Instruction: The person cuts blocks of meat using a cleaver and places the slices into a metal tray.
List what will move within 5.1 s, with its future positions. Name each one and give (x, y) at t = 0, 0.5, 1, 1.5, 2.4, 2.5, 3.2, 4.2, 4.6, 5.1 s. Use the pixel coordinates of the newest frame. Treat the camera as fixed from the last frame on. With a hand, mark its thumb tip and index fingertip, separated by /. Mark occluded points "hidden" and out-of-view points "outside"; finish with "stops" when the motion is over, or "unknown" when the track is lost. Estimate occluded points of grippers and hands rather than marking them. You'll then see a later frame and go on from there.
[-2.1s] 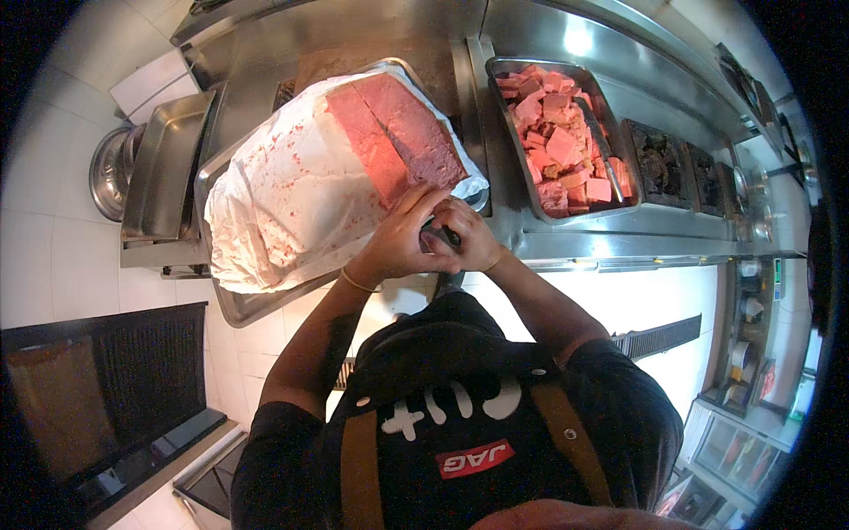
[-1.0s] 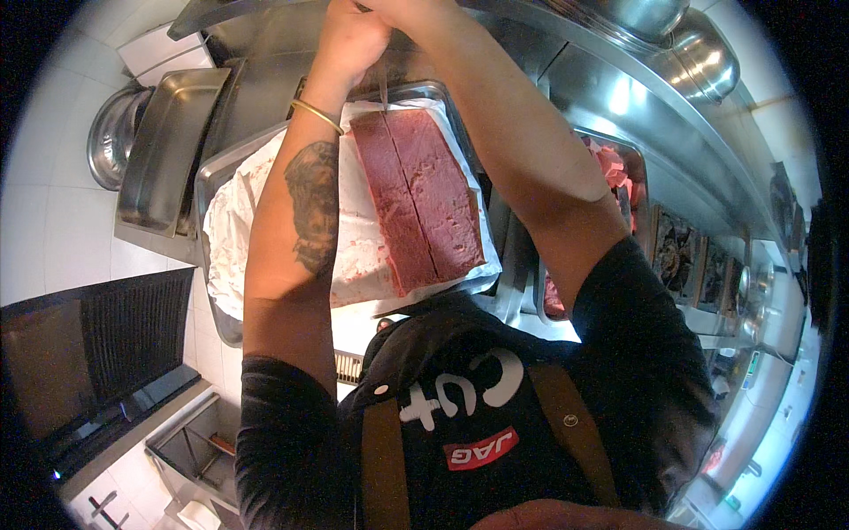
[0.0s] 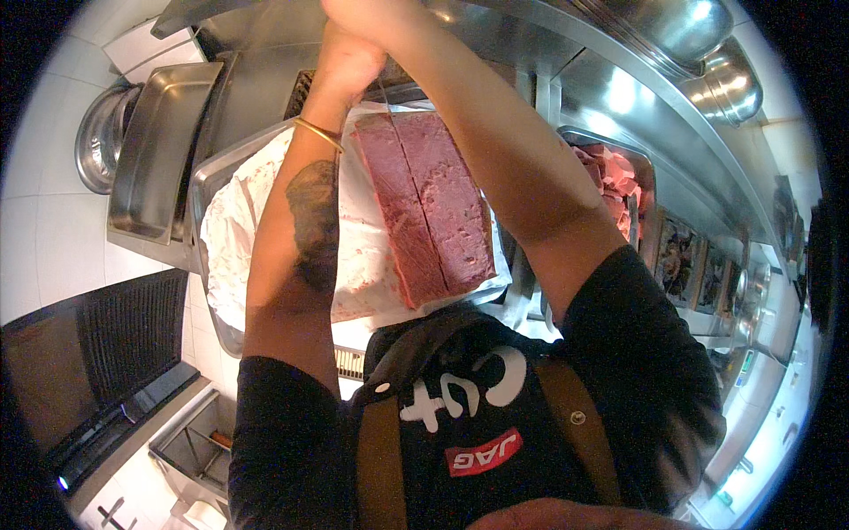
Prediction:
large black-handled knife: (382, 87) (424, 228) (410, 167) (396, 113) (430, 149) (427, 142) (394, 317) (386, 342) (383, 351) (342, 329)
left hand: (402, 25)/(395, 14) (452, 221)/(452, 201) (436, 126)/(429, 103) (410, 58)/(412, 37) (477, 177)/(473, 143) (476, 176)/(470, 141) (402, 337)/(405, 318) (423, 226)/(422, 181) (390, 365)/(390, 336) (357, 373)/(350, 337)
right hand: outside (427, 267)/(438, 271) (361, 123)/(380, 137) outside (376, 110)/(362, 145) (353, 114)/(356, 139) (304, 412)/(319, 403) (309, 217)/(320, 215) (336, 443)/(346, 440) (245, 408)/(252, 394)

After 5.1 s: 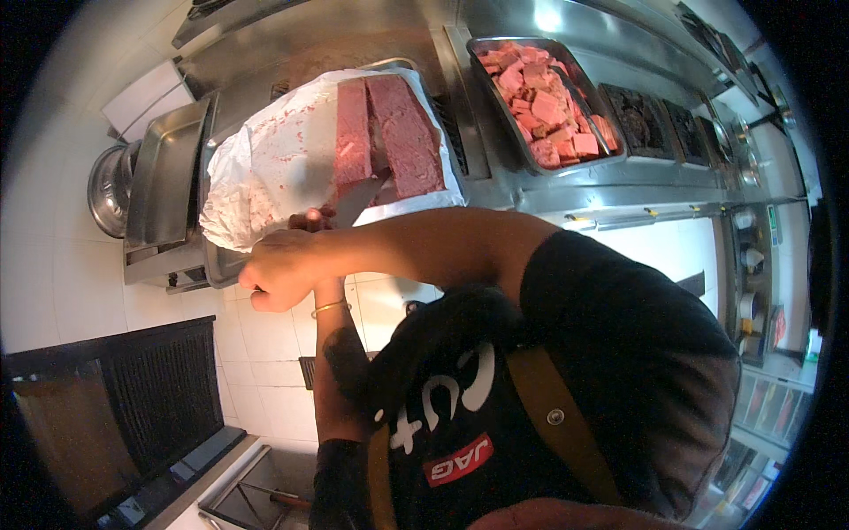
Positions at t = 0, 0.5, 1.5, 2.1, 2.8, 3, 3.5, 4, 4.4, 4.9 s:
large black-handled knife: (348, 209) (560, 52) (581, 102) stops
left hand: (364, 209)/(350, 181) (324, 169)/(320, 169) (469, 127)/(458, 123) (533, 240)/(522, 236) (711, 248)/(708, 240) (746, 282)/(743, 275) (653, 247)/(643, 244) (601, 301)/(588, 307) (535, 305)/(514, 316) (380, 227)/(357, 220)
right hand: (258, 297)/(266, 286) (677, 29)/(663, 48) (618, 228)/(619, 231) (611, 372)/(607, 374) (666, 376)/(662, 380) (658, 377)/(653, 380) (719, 324)/(716, 327) (674, 280)/(675, 279) (646, 209)/(647, 207) (531, 192)/(520, 186)

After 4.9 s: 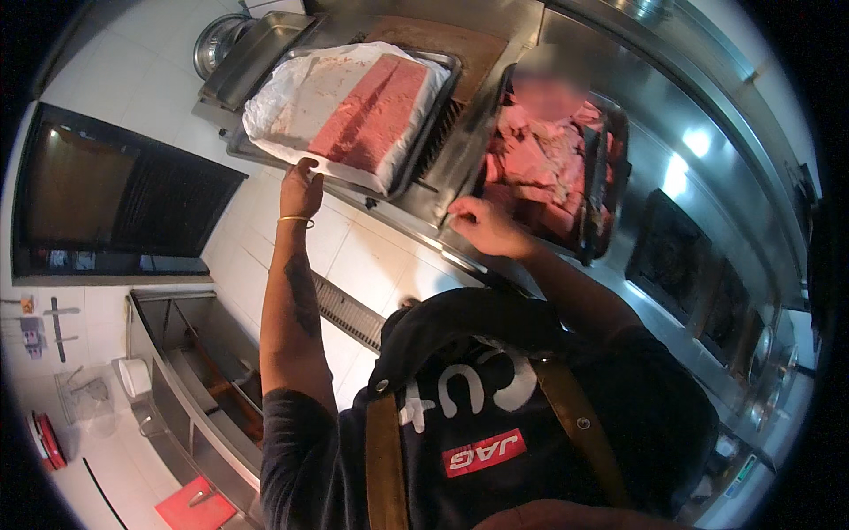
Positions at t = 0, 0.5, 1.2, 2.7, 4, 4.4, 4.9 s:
narrow pink meat strip: (350, 109) (362, 102) (335, 96) (319, 90) stops
large shallow metal baking tray: (342, 119) (342, 119) (342, 119) (342, 119) (358, 112) stops
left hand: (322, 176)/(311, 162) (352, 146)/(339, 120) (315, 128)/(326, 127) (384, 67)/(391, 58) (422, 55)/(416, 62) (450, 56)/(454, 69) (450, 73)/(450, 84)
right hand: (452, 226)/(453, 217) (411, 175)/(434, 159) (340, 96)/(334, 106) (426, 78)/(438, 81) (452, 81)/(455, 81) (458, 81)/(461, 80) (461, 85)/(465, 82)

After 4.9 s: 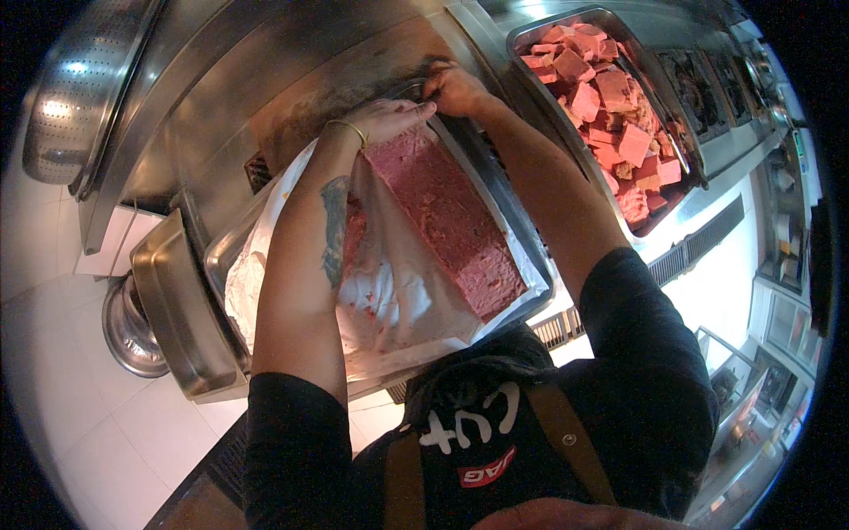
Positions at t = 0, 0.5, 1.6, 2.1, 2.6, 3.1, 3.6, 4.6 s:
wide pink meat slab: (448, 220) (430, 243) (437, 251) stops
white parchment sheet: (371, 258) (371, 258) (378, 263) (380, 258) (380, 267) (378, 271) (376, 276) (412, 291)
left hand: (433, 109)/(420, 118) (393, 154)/(383, 150) (394, 139)/(394, 138) (376, 131)/(374, 133) (377, 144)/(374, 144) (372, 144)/(365, 139) (368, 141)/(369, 131) (622, 123)/(637, 99)
right hand: (429, 107)/(426, 100) (428, 101)/(428, 96) (437, 124)/(437, 121) (429, 131)/(428, 125) (477, 173)/(476, 161) (467, 171)/(461, 163) (473, 186)/(466, 171) (496, 249)/(505, 244)

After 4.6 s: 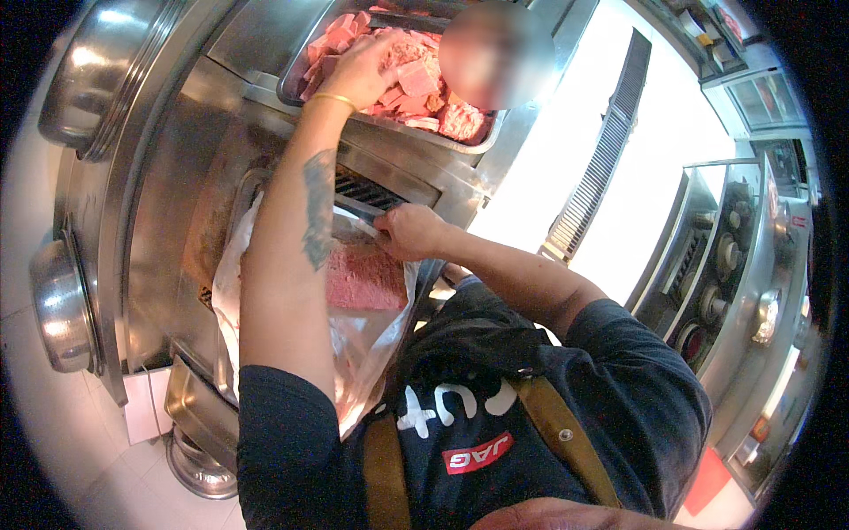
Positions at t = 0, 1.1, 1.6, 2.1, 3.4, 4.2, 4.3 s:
wide pink meat slab: (353, 276) (289, 312) (288, 329) stops
white parchment sheet: (336, 315) (308, 321) (318, 336) (322, 334) (302, 319) stops
left hand: (390, 72)/(387, 44) (342, 281)/(328, 283) (404, 330)/(395, 308) (392, 334)/(394, 328) (447, 75)/(449, 58) (291, 296)/(278, 283) (295, 298)/(280, 284)
right hand: (380, 243)/(390, 233) (394, 202)/(401, 198) (430, 276)/(403, 237) (431, 267)/(410, 241) (448, 147)/(442, 133) (390, 198)/(382, 187) (389, 204)/(381, 192)

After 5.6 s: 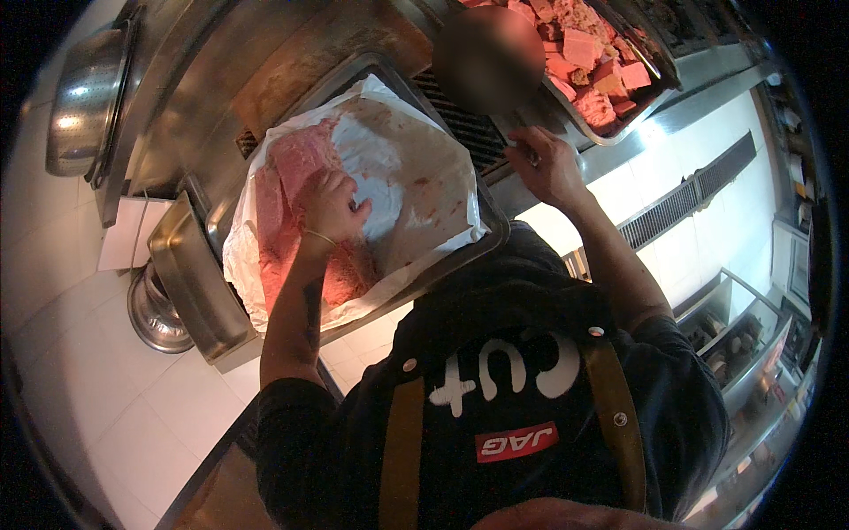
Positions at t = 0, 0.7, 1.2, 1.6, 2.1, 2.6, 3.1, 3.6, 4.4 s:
large black-handled knife: (631, 33) (631, 33) (631, 33) (631, 33) (631, 33) (631, 33) (631, 33) (631, 33) (604, 13)
wide pink meat slab: (322, 212) (324, 215) (331, 209) (325, 200) (323, 198) (322, 201) (323, 197) (318, 196) (317, 209)
white parchment sheet: (361, 205) (361, 205) (341, 220) (343, 215) (345, 207) (340, 207) (335, 208) (338, 202) (338, 202)
left hand: (364, 202)/(352, 191) (367, 291)/(372, 257) (369, 273)/(353, 234) (375, 249)/(345, 221) (325, 192)/(309, 182) (313, 231)/(282, 222) (319, 239)/(297, 244) (331, 188)/(314, 180) (249, 184)/(256, 183)
right hand: (513, 152)/(513, 136) (515, 156)/(517, 140) (468, 171)/(469, 155) (461, 182)/(461, 163) (478, 174)/(476, 156) (475, 159)/(471, 139) (457, 131)/(453, 114) (469, 134)/(466, 118) (623, 53)/(625, 45)

